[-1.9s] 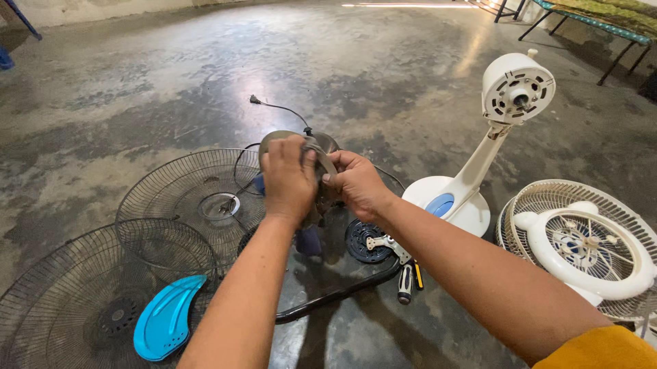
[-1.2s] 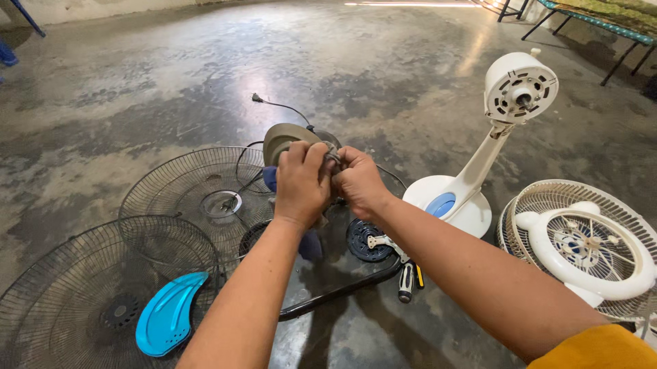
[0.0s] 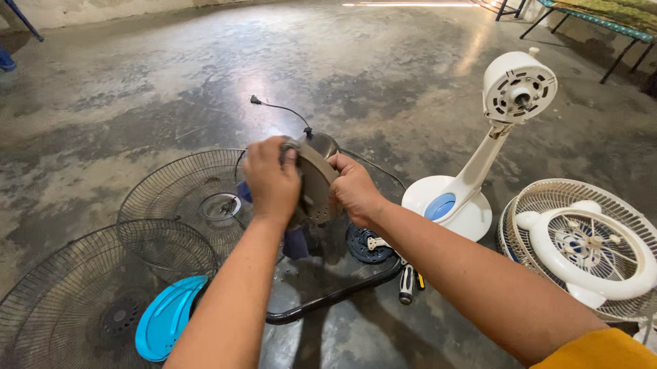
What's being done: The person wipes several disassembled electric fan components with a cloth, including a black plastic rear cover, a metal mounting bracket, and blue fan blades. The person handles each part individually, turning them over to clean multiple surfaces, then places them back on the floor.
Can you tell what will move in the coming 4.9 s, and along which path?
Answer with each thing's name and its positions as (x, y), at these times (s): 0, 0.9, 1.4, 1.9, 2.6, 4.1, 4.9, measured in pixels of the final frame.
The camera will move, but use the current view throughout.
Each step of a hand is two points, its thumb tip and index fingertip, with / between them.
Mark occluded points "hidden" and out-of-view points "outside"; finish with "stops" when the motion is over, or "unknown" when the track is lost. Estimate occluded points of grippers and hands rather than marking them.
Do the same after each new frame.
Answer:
gray and purple cloth: (295, 220) (314, 216) (295, 209) (308, 226) (295, 222) (370, 205) (344, 223)
blue fan blade with gray-brown back: (313, 181) (325, 179) (314, 179) (329, 180) (326, 194) (405, 187) (399, 221)
left hand: (292, 150)/(283, 140) (318, 158)/(308, 145) (278, 147)/(266, 139) (324, 162)/(318, 146) (314, 163)/(310, 145) (375, 174)/(367, 162) (383, 208)/(376, 200)
right hand: (330, 195)/(322, 174) (333, 189)/(324, 171) (336, 193)/(328, 174) (332, 185)/(326, 164) (328, 190)/(311, 170) (422, 179)/(408, 169) (413, 233)/(401, 231)

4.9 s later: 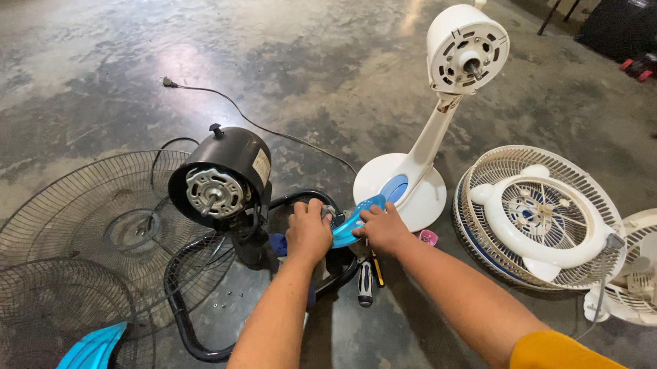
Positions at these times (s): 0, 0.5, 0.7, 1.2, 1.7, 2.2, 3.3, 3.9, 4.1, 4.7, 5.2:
gray and purple cloth: (283, 243) (289, 246) (290, 246) (278, 245) (220, 265) outside outside outside outside outside outside
blue fan blade with gray-brown back: (352, 224) (357, 231) (355, 239) stops
blue fan blade: (90, 351) (90, 351) (90, 351) (90, 351) (90, 351) (90, 351) (90, 351) (104, 353) (96, 358) (105, 353) outside
left hand: (329, 217)/(320, 208) (333, 219)/(324, 212) (334, 219)/(325, 212) (323, 199)/(309, 194) (201, 188)/(184, 183) (12, 300)/outside outside outside outside outside outside
right hand: (368, 237)/(356, 236) (377, 247)/(367, 230) (380, 243)/(369, 216) (346, 207)/(350, 174) (244, 197)/(235, 154) (110, 302)/(88, 261) outside outside outside/(106, 361) outside/(126, 342) outside

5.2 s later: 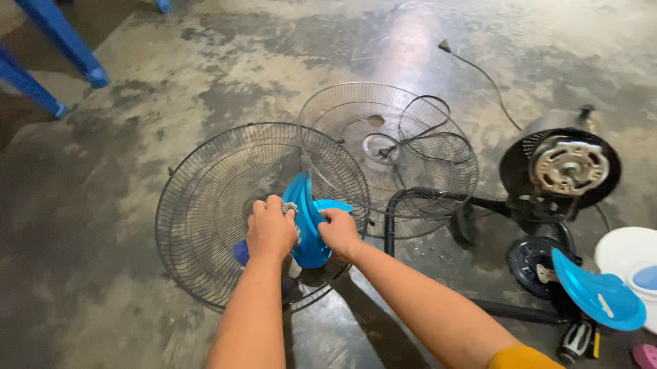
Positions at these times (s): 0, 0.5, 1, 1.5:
gray and purple cloth: (292, 259) (370, 233) (427, 238) (519, 259)
blue fan blade: (308, 221) (361, 182) (449, 183) (499, 164)
left hand: (293, 213)/(281, 208) (377, 187)/(368, 175) (441, 156)/(435, 146) (566, 198)/(567, 182)
right hand: (322, 225)/(314, 216) (378, 169)/(369, 176) (468, 166)/(451, 166) (571, 153)/(528, 164)

